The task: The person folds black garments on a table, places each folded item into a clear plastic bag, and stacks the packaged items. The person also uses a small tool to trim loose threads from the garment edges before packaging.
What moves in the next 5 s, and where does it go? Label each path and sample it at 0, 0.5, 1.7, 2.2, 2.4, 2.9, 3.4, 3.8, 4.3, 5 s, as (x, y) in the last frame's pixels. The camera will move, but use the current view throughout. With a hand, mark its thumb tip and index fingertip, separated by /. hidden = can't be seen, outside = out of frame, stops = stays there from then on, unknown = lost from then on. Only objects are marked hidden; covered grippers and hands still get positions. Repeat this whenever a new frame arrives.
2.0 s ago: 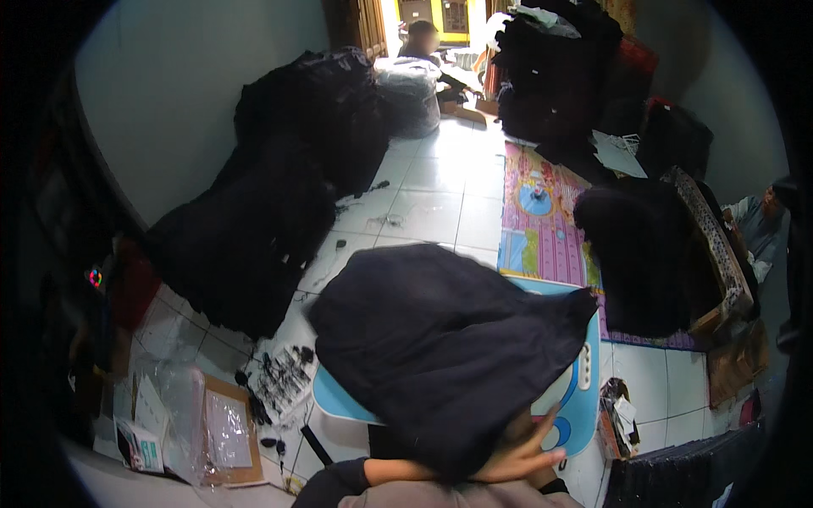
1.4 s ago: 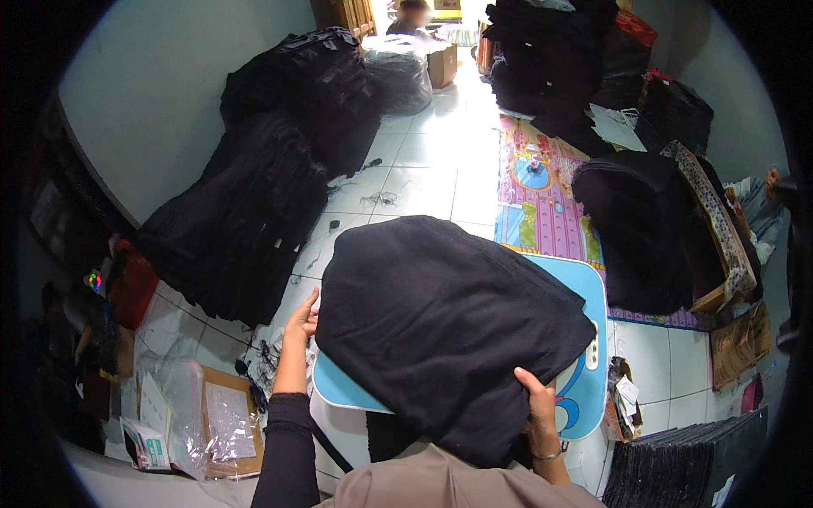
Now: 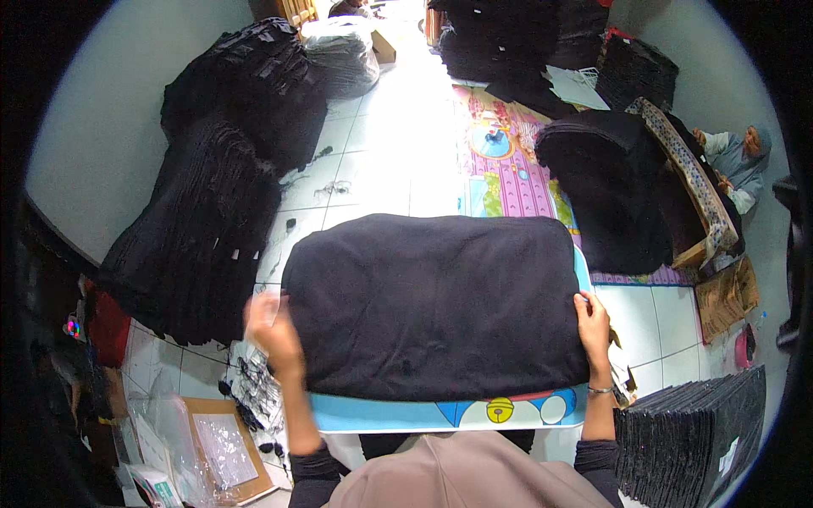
stack of black garments: (434, 307) (424, 308) (424, 302) (441, 348) (428, 330) (422, 319) (425, 327) (431, 327) (482, 332) (459, 330)
small red thread snips: hidden hidden hidden hidden hidden hidden (561, 415) (561, 415) (561, 415) (610, 395)
left hand: (281, 304)/(272, 293) (397, 368)/(392, 338) (268, 291)/(267, 275) (308, 355)/(297, 350) (288, 320)/(279, 318) (290, 311)/(266, 293) (311, 329)/(300, 324) (358, 319)/(348, 288) (439, 309)/(456, 275) (501, 332)/(505, 324)
right hand: (576, 296)/(582, 293) (573, 288)/(582, 285) (584, 255)/(582, 236) (572, 336)/(587, 314) (544, 328)/(568, 299) (525, 311)/(524, 299) (562, 279)/(579, 260) (569, 286)/(587, 264) (608, 384)/(606, 390) (610, 405)/(610, 409)

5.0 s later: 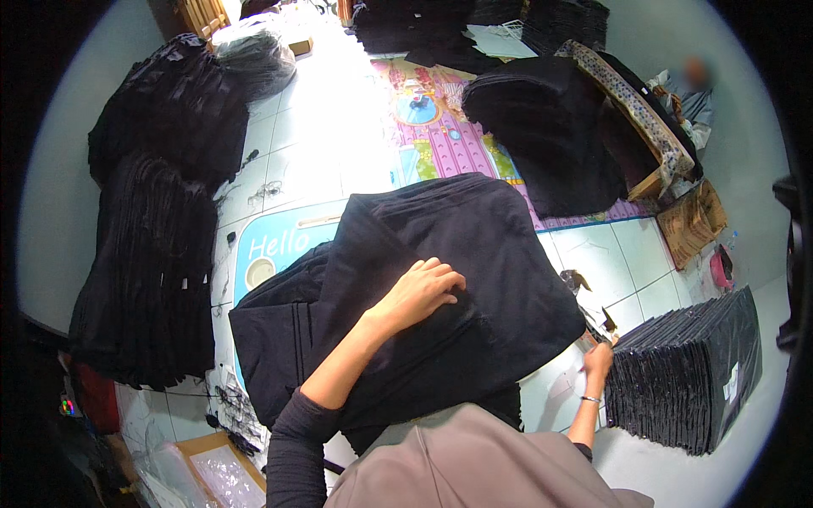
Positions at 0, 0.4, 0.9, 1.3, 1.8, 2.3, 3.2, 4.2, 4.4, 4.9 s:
stack of black garments: (413, 309) (398, 307) (400, 312) (390, 312) stops
small red thread snips: (591, 339) (572, 235) (434, 271) (405, 263) (382, 204) (357, 280) (374, 276) (374, 287) stops
left hand: (457, 302)/(459, 293) (449, 291)/(454, 281) (365, 265)/(364, 256) (320, 275)/(316, 267) (353, 274)/(347, 266) (336, 272)/(338, 272) (320, 267)/(324, 271) (351, 284)/(352, 280) stops
right hand: (594, 348)/(594, 352) (563, 233)/(557, 242) (420, 271)/(405, 277) (390, 277)/(399, 259) (383, 199)/(382, 208) (348, 285)/(374, 278) (376, 279)/(376, 268) (372, 287)/(398, 294) stops

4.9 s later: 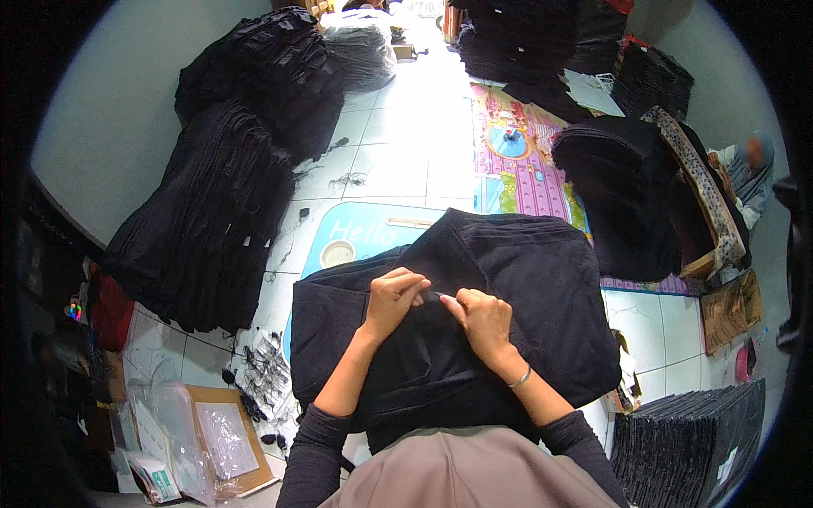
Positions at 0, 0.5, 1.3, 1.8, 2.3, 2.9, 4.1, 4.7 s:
small red thread snips: (446, 297) (444, 294) (435, 293) (453, 290) (449, 289) (445, 290) (426, 293) (475, 290)
left hand: (425, 283)/(426, 283) (417, 272)/(419, 275) (414, 273)/(418, 278) (244, 309)/(219, 280) (421, 282)/(416, 277) (236, 282)/(234, 281) (402, 295)/(402, 290) (410, 299)/(403, 286)
right hand: (442, 299)/(463, 309) (435, 299)/(459, 307) (428, 296)/(452, 304) (446, 281)/(456, 301) (444, 284)/(455, 301) (441, 289)/(455, 303) (416, 301)/(442, 302) (463, 295)/(461, 286)

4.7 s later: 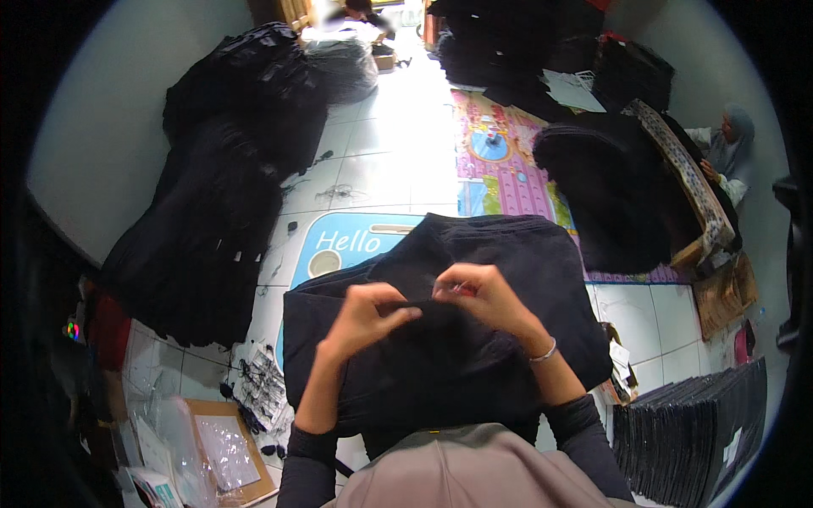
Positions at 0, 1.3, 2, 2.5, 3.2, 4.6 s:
small red thread snips: (457, 291) (488, 292) (437, 271) (406, 284) (392, 288) (432, 315)
left hand: (394, 303)/(388, 291) (443, 296)/(445, 286) (404, 283)/(393, 273) (383, 275)/(382, 277) (383, 274)/(383, 275) (409, 318)/(412, 308)
right hand: (445, 296)/(443, 287) (486, 282)/(488, 300) (441, 265)/(444, 265) (397, 285)/(420, 294) (387, 292)/(409, 292) (430, 302)/(437, 315)

